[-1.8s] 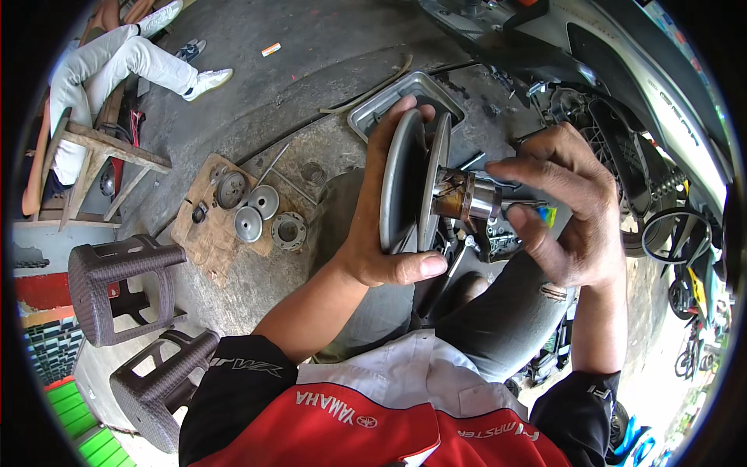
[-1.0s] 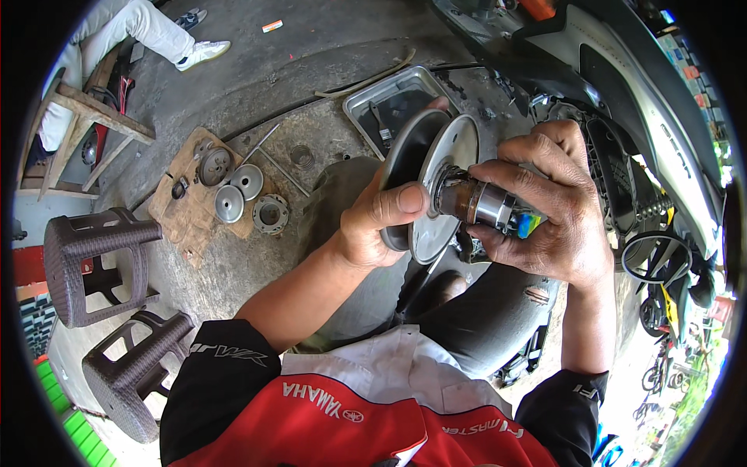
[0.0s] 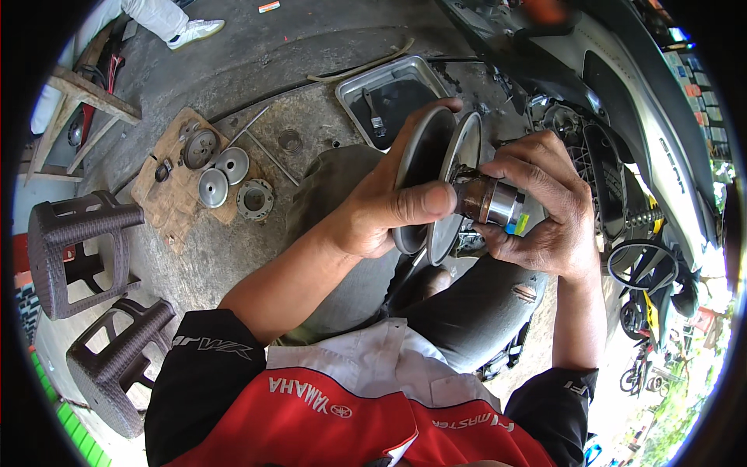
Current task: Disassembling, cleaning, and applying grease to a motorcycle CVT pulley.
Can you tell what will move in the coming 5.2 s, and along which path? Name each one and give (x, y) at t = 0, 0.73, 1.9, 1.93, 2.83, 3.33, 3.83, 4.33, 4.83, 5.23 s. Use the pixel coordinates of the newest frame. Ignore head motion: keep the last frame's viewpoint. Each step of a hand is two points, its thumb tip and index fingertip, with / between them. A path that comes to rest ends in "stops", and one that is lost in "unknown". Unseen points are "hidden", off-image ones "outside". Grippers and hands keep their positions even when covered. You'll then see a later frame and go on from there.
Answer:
metal CVT pulley assembly: (453, 189) (462, 198) (408, 231) (406, 233) (391, 231) (396, 231) (390, 233) (397, 231) (398, 221) (404, 225)
left hand: (442, 195)/(462, 108) (428, 240)/(460, 119) (378, 278)/(416, 162) (372, 280)/(411, 160) (380, 177)/(377, 168) (391, 174)/(395, 169) (371, 195)/(367, 185) (374, 278)/(382, 154) (387, 274)/(386, 141) (393, 271)/(393, 152)
right hand: (497, 225)/(487, 166) (504, 232)/(501, 173) (465, 249)/(443, 213) (462, 251)/(437, 215) (456, 257)/(412, 213) (452, 252)/(410, 208) (478, 237)/(493, 151) (534, 218)/(502, 165) (542, 232)/(505, 166) (434, 268)/(441, 195)

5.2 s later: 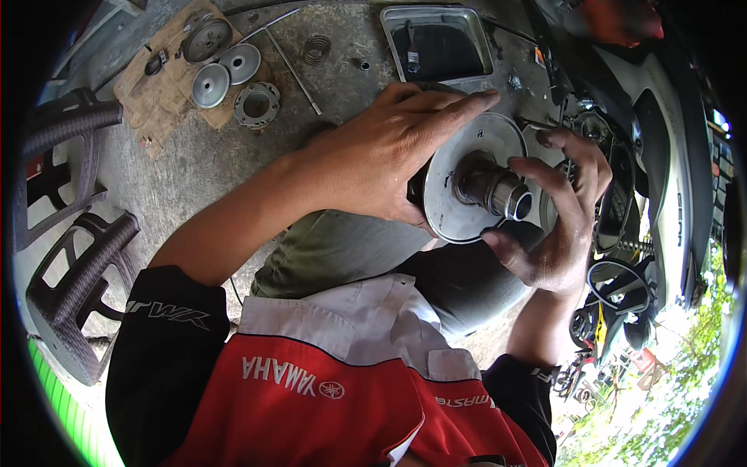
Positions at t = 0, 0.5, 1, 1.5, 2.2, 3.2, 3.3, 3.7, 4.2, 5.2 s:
metal CVT pulley assembly: (476, 179) (476, 181) (476, 180) (477, 179) (469, 166) (454, 143) (454, 143) (454, 143) (454, 143) (483, 168)
dirty grey rag: hidden hidden hidden hidden hidden (702, 291) (701, 288) (668, 238) (567, 151) (549, 154)
left hand: (435, 223)/(499, 100) (434, 220)/(500, 103) (452, 187)/(472, 110) (456, 139)/(448, 123) (402, 104)/(387, 99) (242, 5)/outside (231, 6)/outside (714, 135)/(685, 97) (629, 25)/(606, 21) (458, 116)/(444, 101)
right hand: (496, 235)/(531, 165) (520, 230)/(506, 168) (516, 231)/(504, 169) (523, 225)/(506, 170) (579, 150)/(580, 143) (704, 253)/(702, 284) (706, 268)/(701, 302) (631, 160)/(639, 159) (568, 139)/(556, 138) (566, 154)/(555, 132)

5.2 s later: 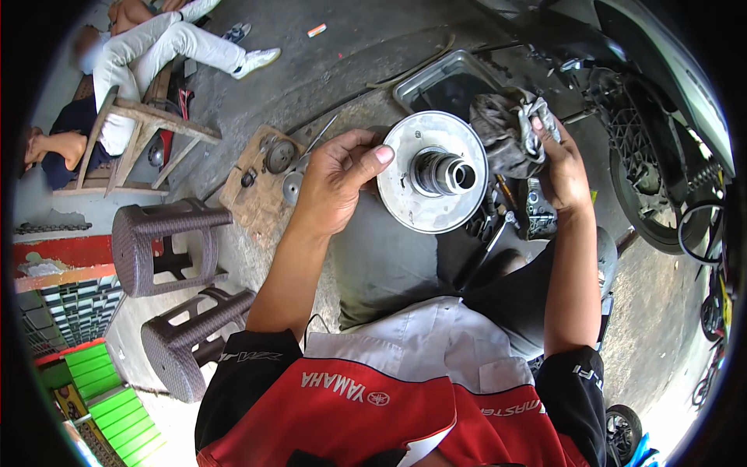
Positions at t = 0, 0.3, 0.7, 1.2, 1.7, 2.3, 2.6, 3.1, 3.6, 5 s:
metal CVT pulley assembly: (432, 172) (499, 132) (483, 126) (457, 137) (404, 99) (386, 89) (405, 89) (432, 99) (425, 86) (457, 110)
dirty grey rag: (510, 131) (571, 154) (539, 139) (521, 114) (548, 120) (455, 223) stops
long-nose pliers with yellow grips: (491, 194) (491, 194) (491, 194) (491, 194) (491, 194) (491, 194) (491, 194) (490, 189) (586, 81) (573, 137)
left hand: (385, 149)/(389, 144) (448, 70)/(465, 84) (417, 74)/(490, 82) (382, 109)/(461, 99) (317, 83)/(397, 43) (325, 80)/(385, 43) (351, 70)/(400, 41) (369, 69)/(406, 58) (451, 122)/(394, 41) (489, 168)/(429, 41)
right hand: (533, 120)/(521, 109) (558, 117)/(538, 106) (536, 119)/(521, 111) (516, 108)/(508, 100) (544, 124)/(554, 111) (467, 213)/(485, 215) (491, 214)/(497, 215) (471, 205)/(478, 202) (593, 112)/(602, 81) (580, 171)/(577, 139)

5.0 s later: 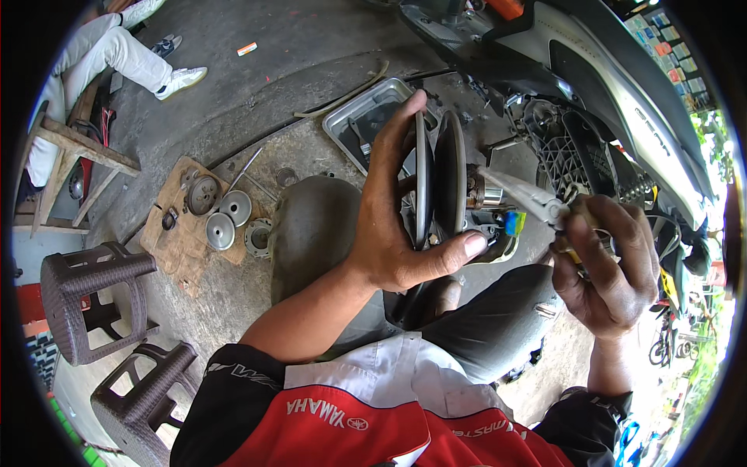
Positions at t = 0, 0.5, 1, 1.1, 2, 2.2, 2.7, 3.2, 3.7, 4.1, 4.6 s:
metal CVT pulley assembly: (445, 184) (427, 179) (411, 176) (412, 177) (421, 171) (414, 177) (380, 169) (367, 160) (413, 166) (431, 163) (366, 200)
dirty grey rag: (392, 261) (392, 261) (392, 261) (392, 261) (387, 254) (392, 247) (365, 259) (394, 246) (405, 249) stops
long-nose pliers with yellow grips: (553, 214) (586, 168) hidden hidden hidden hidden (417, 223) (417, 223) hidden hidden hidden
green and blue grease packet: (514, 222) (514, 222) (514, 222) (514, 222) (514, 222) (514, 222) (514, 222) (514, 222) (514, 222) (513, 207) (524, 159)
left hand: (475, 246)/(416, 97) (422, 188)/(411, 104) (341, 117)/(415, 119) (342, 122)/(413, 122) (336, 123)/(406, 124) (342, 126)/(411, 130) (320, 127)/(382, 113) (316, 126)/(361, 101) (351, 125)/(409, 116) (363, 125)/(416, 116) (293, 187)/(342, 165)
right hand: (555, 243)/(564, 224) (572, 193)/(580, 167) (428, 221)/(434, 217) (451, 200)/(450, 199) (379, 247)/(381, 225) (372, 265)/(372, 256) (369, 256)/(370, 251) (392, 245)/(402, 228) (496, 234)/(501, 241) (506, 222)/(508, 228) (494, 147)/(491, 150)

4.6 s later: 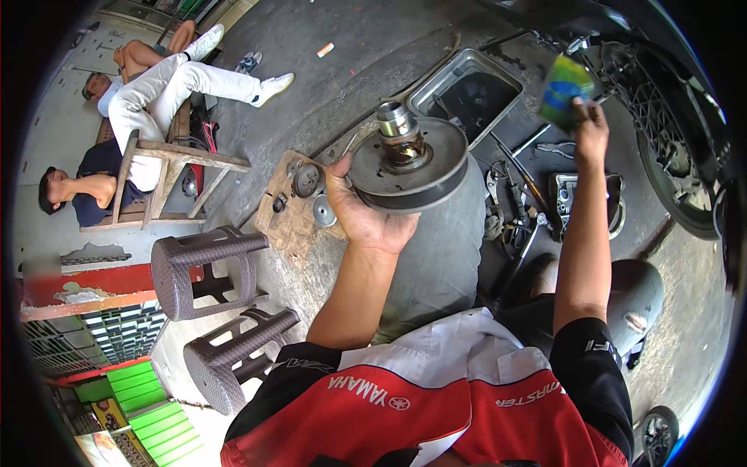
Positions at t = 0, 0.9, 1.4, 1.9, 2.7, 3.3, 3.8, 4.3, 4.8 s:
metal CVT pulley assembly: (409, 161) (371, 149) (390, 152) (390, 159) (393, 159) (393, 161) (387, 166) (400, 169) (392, 167)
green and blue grease packet: (566, 92) (542, 161) stops
black-handled screwdriver: hidden (521, 168) (491, 95) (483, 127) (482, 145) (487, 142) (524, 97) (527, 180) (519, 163)
left hand: (337, 158)/(378, 133) (300, 166)/(344, 132) (317, 160)/(361, 127) (309, 164)/(356, 130) (310, 167)/(357, 130) (310, 166)/(354, 131) (310, 165)/(361, 132) (301, 196)/(342, 144) (309, 164)/(338, 147)
right hand: (572, 99)/(571, 103) (521, 177)/(529, 170) (521, 113)/(511, 82) (516, 151)/(500, 118) (517, 175)/(503, 137) (520, 169)/(505, 133) (546, 124)/(547, 89) (526, 197)/(535, 191) (536, 174)/(540, 188)

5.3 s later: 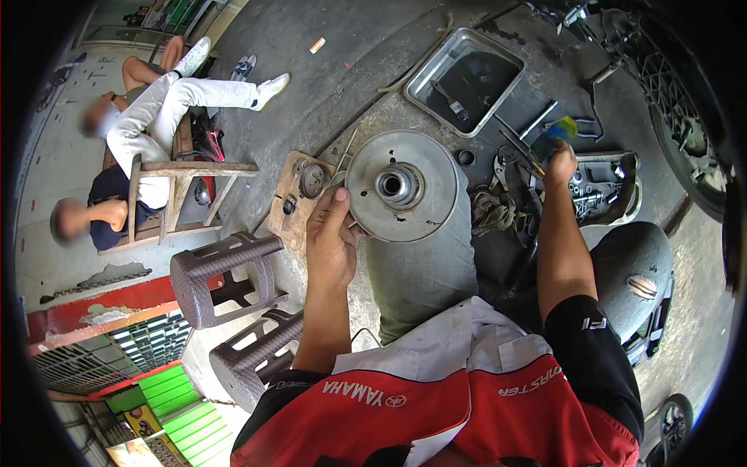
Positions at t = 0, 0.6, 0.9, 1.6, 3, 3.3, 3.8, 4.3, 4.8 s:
metal CVT pulley assembly: (402, 186) (401, 209) stops
green and blue grease packet: (554, 137) (409, 69) (122, 265) (449, 71) hidden outside hidden (654, 404) hidden
left hand: (335, 192)/(351, 184) (287, 180)/(316, 161) (377, 119)/(386, 97) (445, 115)/(435, 85) (563, 118)/(521, 63) (540, 130)/(503, 74) (550, 111)/(522, 51) (594, 106)/(568, 51) (608, 107)/(584, 39)
right hand: (559, 138)/(555, 139) (524, 46)/(514, 42) (482, 41)/(480, 42) (454, 126)/(446, 93) (575, 105)/(573, 93) (569, 110)/(572, 88) (591, 105)/(587, 93) (618, 87)/(606, 69) (622, 91)/(613, 81)

